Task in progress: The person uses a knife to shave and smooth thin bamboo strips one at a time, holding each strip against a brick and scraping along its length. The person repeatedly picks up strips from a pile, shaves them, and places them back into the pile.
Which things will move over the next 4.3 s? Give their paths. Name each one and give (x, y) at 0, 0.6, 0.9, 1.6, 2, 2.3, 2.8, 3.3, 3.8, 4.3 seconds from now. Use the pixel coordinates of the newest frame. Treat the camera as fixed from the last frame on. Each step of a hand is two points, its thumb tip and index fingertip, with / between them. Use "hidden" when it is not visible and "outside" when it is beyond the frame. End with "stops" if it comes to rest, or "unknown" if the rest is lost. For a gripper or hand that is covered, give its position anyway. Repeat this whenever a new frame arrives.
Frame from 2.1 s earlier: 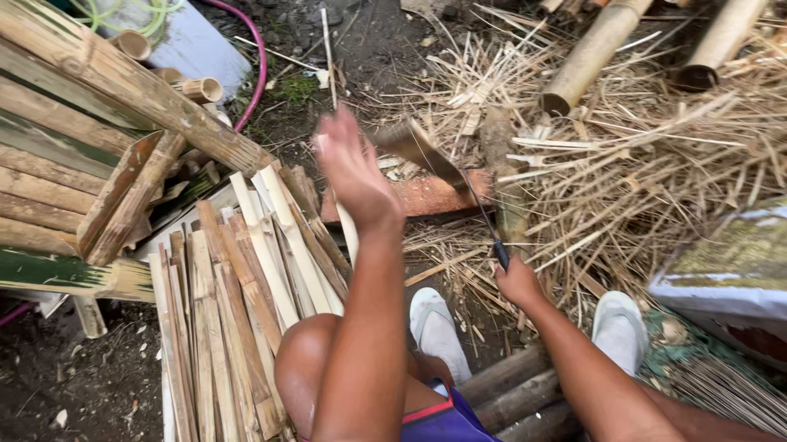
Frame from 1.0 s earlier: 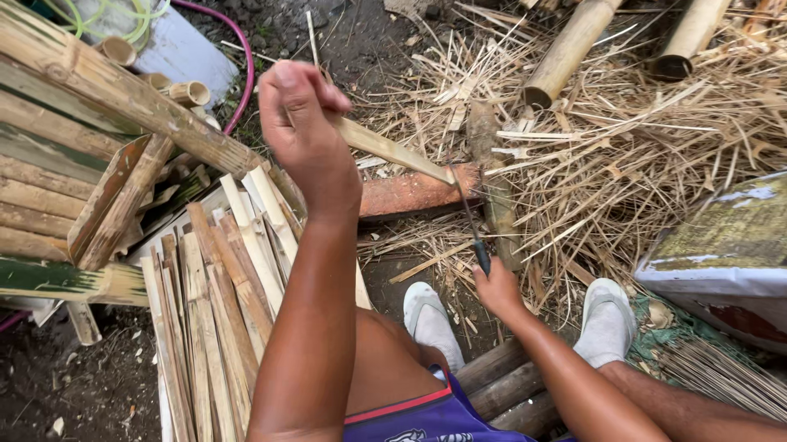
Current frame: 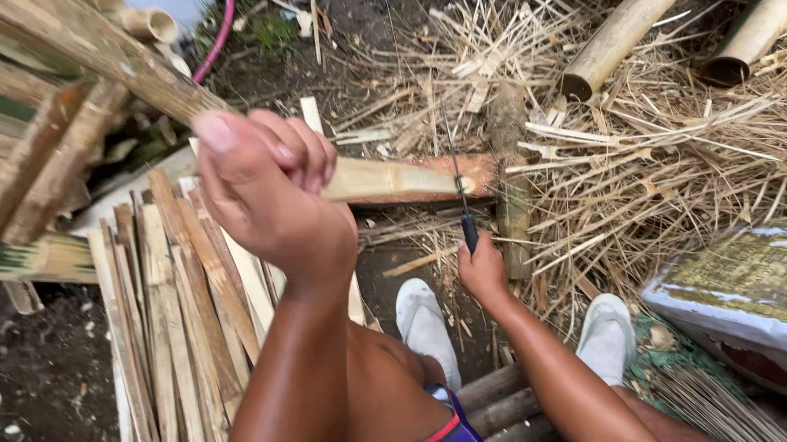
black-handled knife: (460, 187) (440, 203) (467, 209) (467, 200) (478, 219) (443, 173) (467, 205) (458, 238) (445, 188) (441, 199)
green-backed bamboo strip: (357, 180) (387, 172) (379, 183) (381, 172) (338, 137) (384, 185) (351, 185) (471, 206) (569, 255) (456, 188)
left hand: (194, 135)/(272, 173) (255, 148)/(304, 169) (196, 166)/(270, 192) (226, 141)/(275, 171) (179, 104)/(283, 109) (250, 167)/(343, 168) (186, 183)/(290, 180) (407, 144)/(456, 161) (542, 179)/(564, 201) (345, 173)/(406, 182)
right hand: (461, 245)/(473, 243) (451, 250)/(457, 236) (461, 236)/(470, 233) (474, 245)/(485, 241) (481, 266)/(490, 251) (451, 250)/(463, 238) (465, 248)/(477, 246) (452, 269)/(458, 268) (440, 256)/(445, 252) (461, 279)/(472, 270)

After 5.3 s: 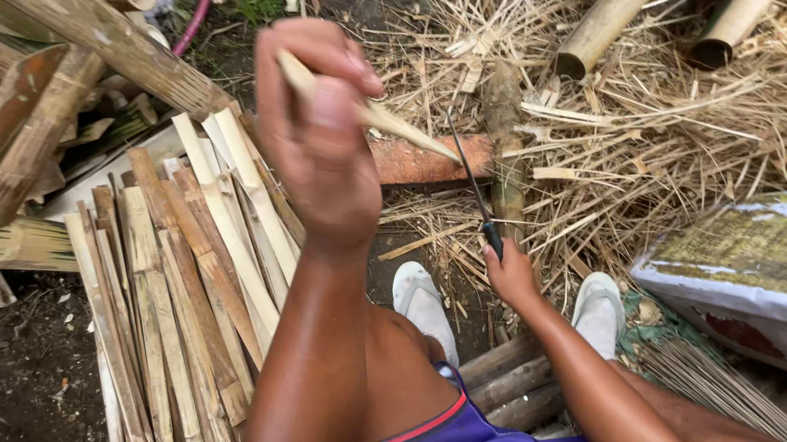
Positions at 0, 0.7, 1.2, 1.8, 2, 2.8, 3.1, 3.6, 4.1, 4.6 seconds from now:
black-handled knife: (473, 187) (490, 236) (469, 220) (482, 194) (488, 202) (452, 215) (464, 214) (472, 215) (512, 207) (546, 196)
green-backed bamboo strip: (375, 118) (403, 101) (337, 81) (393, 59) (377, 44) (196, 280) (183, 278) (228, 306) stops
pale bamboo strip with tan back: (225, 227) (225, 227) (225, 227) (225, 227) (225, 227) (225, 227) (225, 227) (220, 239) (251, 150) (456, 145)
left hand: (335, 102)/(370, 87) (443, 122)/(439, 89) (396, 71)/(376, 45) (432, 86)/(411, 83) (422, 95)/(404, 85) (228, 320)/(204, 320) (252, 317)/(230, 317) (268, 311)/(244, 301) (280, 265)/(207, 230) (506, 185)/(485, 158)
right hand: (486, 245)/(497, 245) (481, 245)/(489, 243) (462, 232)/(472, 232) (487, 236)/(497, 245) (498, 253)/(502, 268) (477, 267)/(479, 281) (484, 265)/(485, 278) (490, 267)/(495, 279) (521, 263)/(524, 275) (559, 299)/(567, 268)

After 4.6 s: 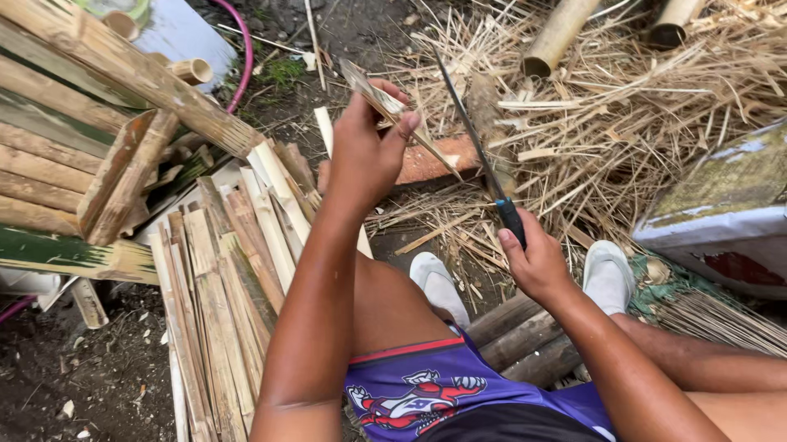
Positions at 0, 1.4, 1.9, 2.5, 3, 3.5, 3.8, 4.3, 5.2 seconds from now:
black-handled knife: (480, 153) (431, 137) (419, 132) (395, 150) (410, 160) (424, 132) (441, 171) (446, 165) (412, 170)
pale bamboo strip with tan back: (406, 125) (428, 135) (409, 138) (394, 127) (386, 125) (374, 130) (373, 138) (359, 138) (357, 128)
left hand: (417, 122)/(400, 106) (387, 91)/(402, 114) (361, 87)/(377, 108) (333, 63)/(346, 91) (333, 61)/(343, 90) (308, 71)/(317, 97) (298, 81)/(307, 101) (283, 75)/(290, 93) (248, 75)/(303, 85)
right hand: (502, 233)/(511, 213) (472, 227)/(482, 210) (453, 206)/(465, 194) (442, 199)/(451, 188) (439, 189)/(446, 182) (442, 188)/(452, 184) (438, 187)/(448, 180) (459, 204)/(470, 203) (430, 212)/(437, 197)

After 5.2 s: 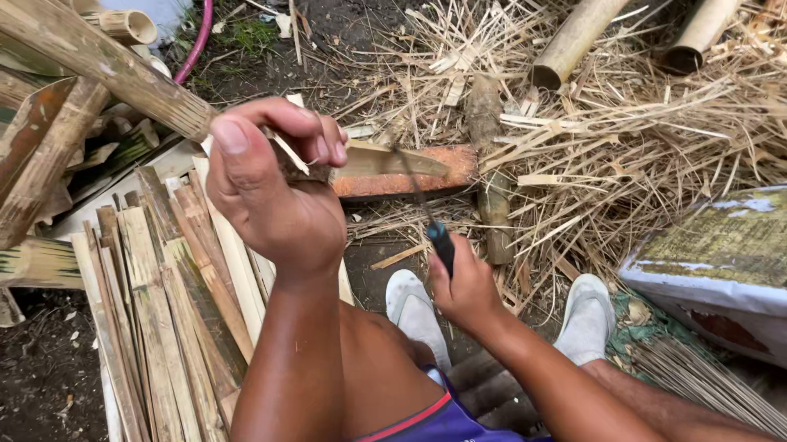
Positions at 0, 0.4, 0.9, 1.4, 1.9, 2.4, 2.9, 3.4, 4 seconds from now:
black-handled knife: (421, 203) (437, 169) (460, 187) (448, 179) (430, 161) (470, 195) (444, 176) (467, 203) (439, 180)
pale bamboo strip with tan back: (363, 160) (345, 143) (338, 152) (351, 171) (334, 159) (333, 142) (353, 148) (338, 135) (323, 164)
left hand: (220, 136)/(300, 136) (221, 133)/(303, 141) (211, 132)/(282, 138) (301, 136)/(371, 180) (282, 110)/(354, 159) (244, 118)/(300, 99) (396, 156)/(384, 143) (370, 133)/(360, 130) (349, 129)/(339, 133)
right hand: (438, 255)/(446, 236) (440, 235)/(453, 228) (461, 244)/(472, 243) (461, 264)/(469, 253) (461, 264)/(467, 248) (478, 242)/(491, 241) (455, 245)/(465, 244) (477, 254)/(490, 256) (454, 248)/(463, 244)

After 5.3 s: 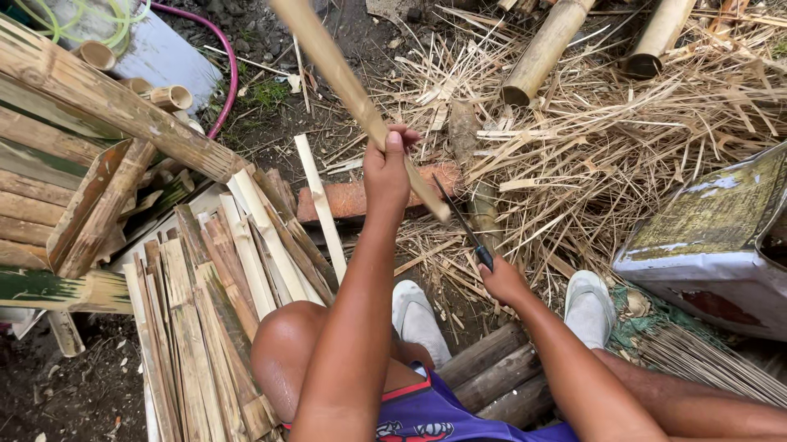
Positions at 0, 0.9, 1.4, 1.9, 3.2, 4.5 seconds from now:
black-handled knife: (465, 225) (410, 179) (411, 173) (424, 167) (449, 223) (425, 180)
pale bamboo strip with tan back: (359, 104) (329, 151) (317, 138) (303, 118) (318, 107) (289, 126)
left hand: (394, 136)/(404, 130) (268, 109)/(297, 134) (252, 101)/(286, 126) (273, 87)/(307, 109) (327, 80)/(352, 100) (224, 126)/(277, 122)
right hand: (480, 266)/(489, 272) (420, 229)/(432, 227) (420, 220)/(430, 212) (446, 208)/(442, 218) (447, 230)/(454, 231) (430, 227)/(434, 242)

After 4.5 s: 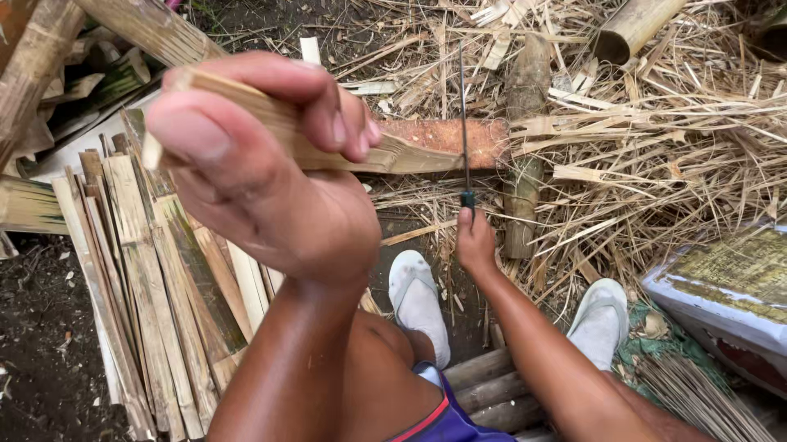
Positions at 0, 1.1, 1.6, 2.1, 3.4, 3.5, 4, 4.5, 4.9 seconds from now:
black-handled knife: (465, 147) (460, 175) (467, 165) (467, 162) (458, 131) (461, 131) (464, 187) (468, 209) (461, 212)
pale bamboo strip with tan back: (332, 141) (323, 180) (308, 149) (334, 165) (367, 130) (355, 129) (381, 82) (234, 44) (159, 207)
left hand: (186, 151)/(303, 117) (219, 156)/(364, 140) (161, 98)/(320, 83) (222, 135)/(335, 81) (272, 66)/(306, 48) (240, 47)/(286, 41) (403, 40)/(385, 35) (271, 57)/(213, 35) (196, 284)/(173, 268)
right hand: (461, 212)/(459, 225) (468, 244)/(467, 250) (467, 218)/(467, 233) (482, 238)/(483, 250) (462, 219)/(459, 229) (468, 229)/(466, 238) (473, 236)/(477, 251) (489, 253)/(489, 273) (486, 255)/(490, 274)

